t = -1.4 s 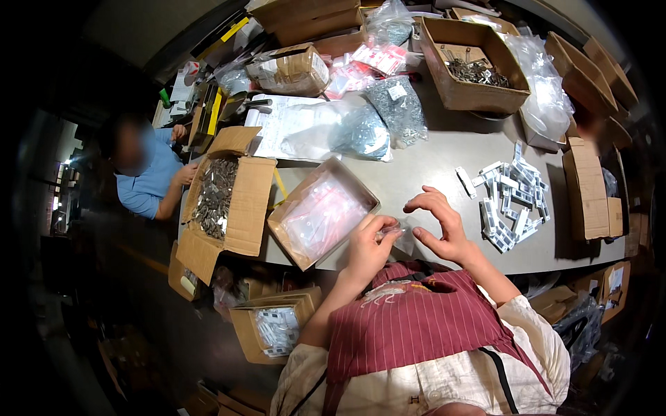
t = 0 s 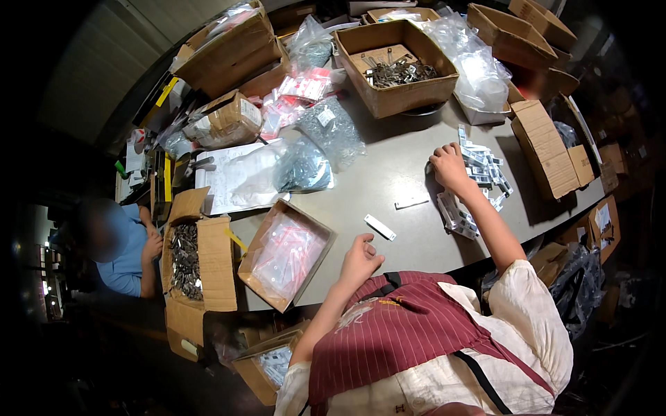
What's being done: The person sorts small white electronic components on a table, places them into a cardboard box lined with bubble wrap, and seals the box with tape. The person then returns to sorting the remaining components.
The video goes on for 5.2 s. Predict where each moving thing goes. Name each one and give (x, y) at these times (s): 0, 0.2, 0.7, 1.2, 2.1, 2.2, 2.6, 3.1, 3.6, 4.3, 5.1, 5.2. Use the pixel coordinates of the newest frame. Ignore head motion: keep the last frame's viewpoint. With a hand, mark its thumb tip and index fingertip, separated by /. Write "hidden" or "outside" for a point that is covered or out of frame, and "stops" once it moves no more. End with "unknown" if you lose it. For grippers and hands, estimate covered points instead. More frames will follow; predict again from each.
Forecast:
small clear zip bag: (370, 253) (370, 243) (374, 241) (369, 236) (374, 243) (373, 242) (366, 263) (360, 240) (358, 249) stops
bunch of white rectangular components: (439, 166) (406, 182) (403, 199) (378, 221) (374, 231) (373, 231) (366, 264) (361, 243) (359, 252) stops
handful of small screws: hidden hidden hidden hidden hidden hidden hidden hidden (354, 161) (381, 176) (386, 179) (382, 184)
left hand: (381, 259)/(370, 239) (379, 246)/(368, 234) (384, 251)/(371, 229) (381, 238)/(373, 229) (397, 261)/(392, 230) (393, 257)/(388, 230) (346, 243)/(375, 224) (378, 246)/(379, 238) (370, 243)/(373, 238) stops
right hand: (441, 169)/(432, 162) (419, 182)/(411, 176) (408, 211)/(405, 191) (375, 227)/(371, 209) (376, 218)/(368, 210) (374, 222)/(368, 214) (374, 248)/(360, 231) (352, 197)/(351, 195) (357, 175)/(348, 168) (383, 154)/(371, 167) (385, 163)/(375, 170) (382, 164)/(370, 177)

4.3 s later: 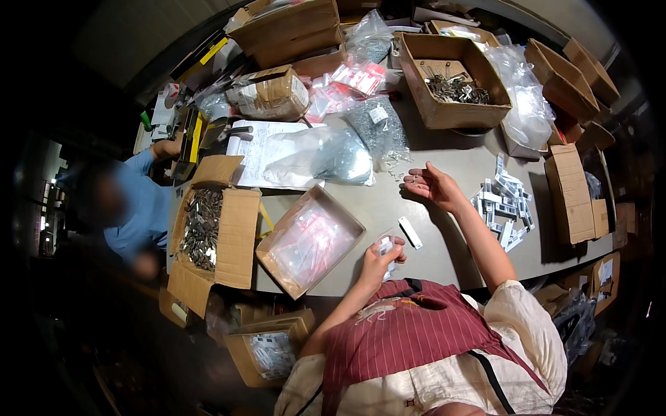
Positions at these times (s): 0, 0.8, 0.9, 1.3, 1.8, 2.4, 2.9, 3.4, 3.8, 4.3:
small clear zip bag: (386, 251) (386, 251) (386, 251) (393, 259) (392, 257) (397, 257) (397, 263) (396, 264) (378, 284) (340, 367)
bunch of white rectangular components: (386, 254) (386, 253) (386, 253) (393, 263) (395, 261) (398, 259) (397, 266) (396, 269) (374, 311) (341, 368)
handful of small screws: (419, 184) (425, 188) (421, 193) (393, 235) (391, 250) hidden hidden hidden hidden hidden
left hand: (398, 247)/(402, 243) (399, 250)/(401, 244) (400, 251)/(401, 244) (410, 260)/(407, 248) (406, 263)/(407, 249) (406, 265)/(410, 245) (385, 251)/(389, 245) (383, 256)/(381, 256) (372, 287)/(368, 288) (326, 370)/(322, 371)
right hand: (427, 164)/(411, 173) (428, 173)/(416, 177) (426, 173)/(411, 183) (402, 207)/(385, 227) (392, 238)/(380, 245) (405, 257)/(393, 246) (406, 248)/(404, 245) (397, 258)/(393, 248) (382, 285)/(379, 277) (355, 359)/(349, 360)

